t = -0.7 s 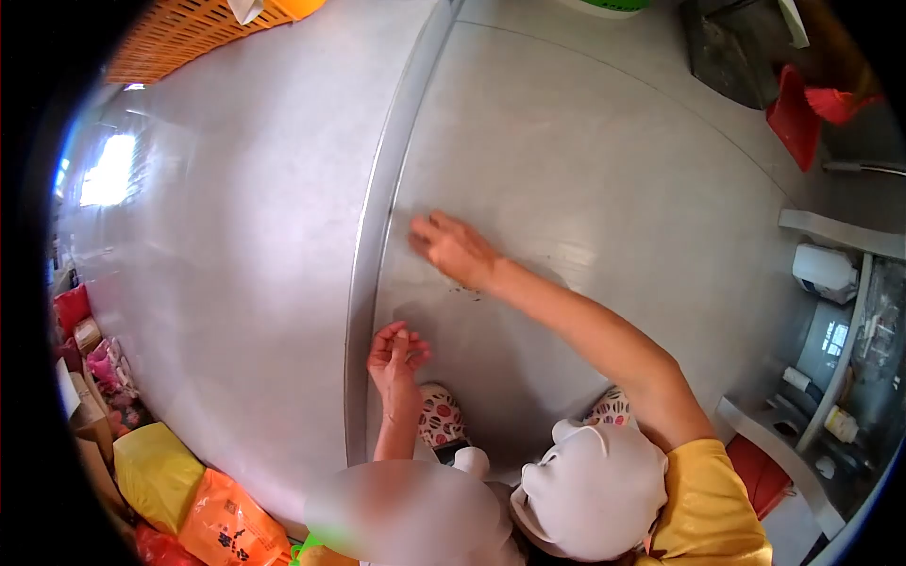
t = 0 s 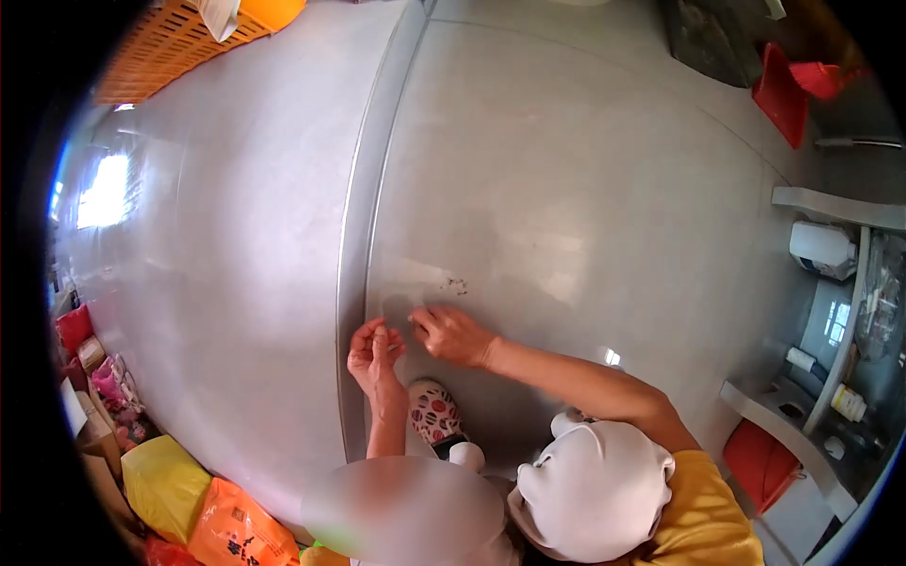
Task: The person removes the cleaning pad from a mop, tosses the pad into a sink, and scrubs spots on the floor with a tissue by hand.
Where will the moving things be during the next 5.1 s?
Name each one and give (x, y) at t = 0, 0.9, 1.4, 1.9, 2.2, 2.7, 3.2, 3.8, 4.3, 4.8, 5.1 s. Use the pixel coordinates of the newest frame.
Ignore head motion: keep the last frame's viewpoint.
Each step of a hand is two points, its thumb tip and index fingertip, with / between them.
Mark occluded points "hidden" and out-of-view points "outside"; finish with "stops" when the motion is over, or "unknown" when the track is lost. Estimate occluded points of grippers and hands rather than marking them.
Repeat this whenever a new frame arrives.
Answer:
crumpled white tissue: hidden (444, 284) (458, 280) (445, 281) (470, 287) (511, 296) (551, 305) (740, 52) hidden hidden hidden
left hand: (380, 326)/(381, 320) (385, 326)/(388, 322) (385, 328)/(391, 325) (384, 329)/(388, 325) (393, 324)/(396, 321) (385, 327)/(387, 322) (416, 350)/(419, 347) (472, 396)/(466, 390) stops
right hand: (427, 335)/(424, 329) (467, 296)/(466, 294) (479, 291)/(472, 289) (461, 292)/(454, 269) (451, 297)/(450, 279) (442, 307)/(443, 301) (559, 301)/(545, 293) (780, 81)/(772, 71) (517, 285)/(512, 276) (471, 329)/(457, 282) (522, 316)/(510, 294)

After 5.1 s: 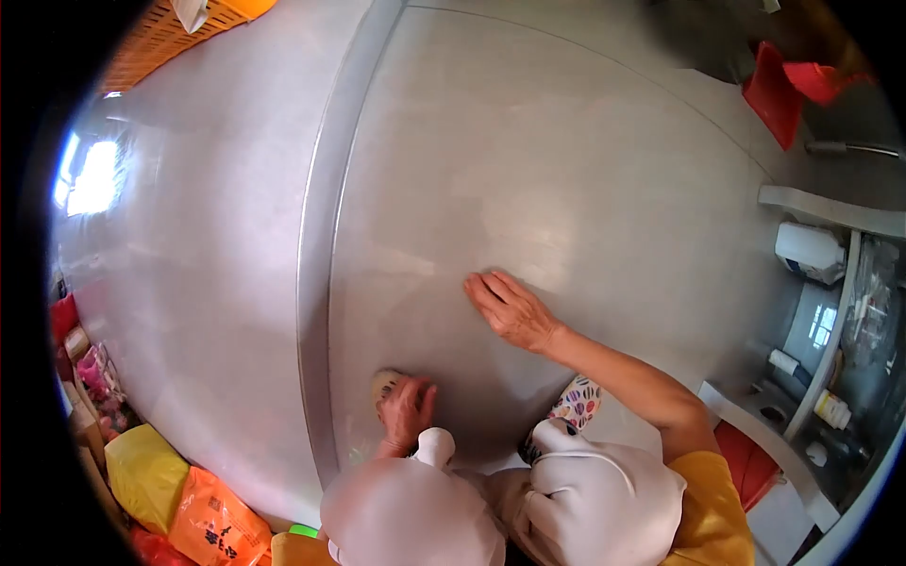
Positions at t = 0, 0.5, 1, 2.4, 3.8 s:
left hand: (431, 388)/(426, 383) (433, 385)/(427, 378) (432, 387)/(425, 381) (430, 384)/(426, 382) (410, 379)/(406, 369)
right hand: (486, 307)/(473, 284) (494, 299)/(493, 295) (740, 69)/(747, 39) (503, 293)/(504, 290) (707, 137)/(727, 126)

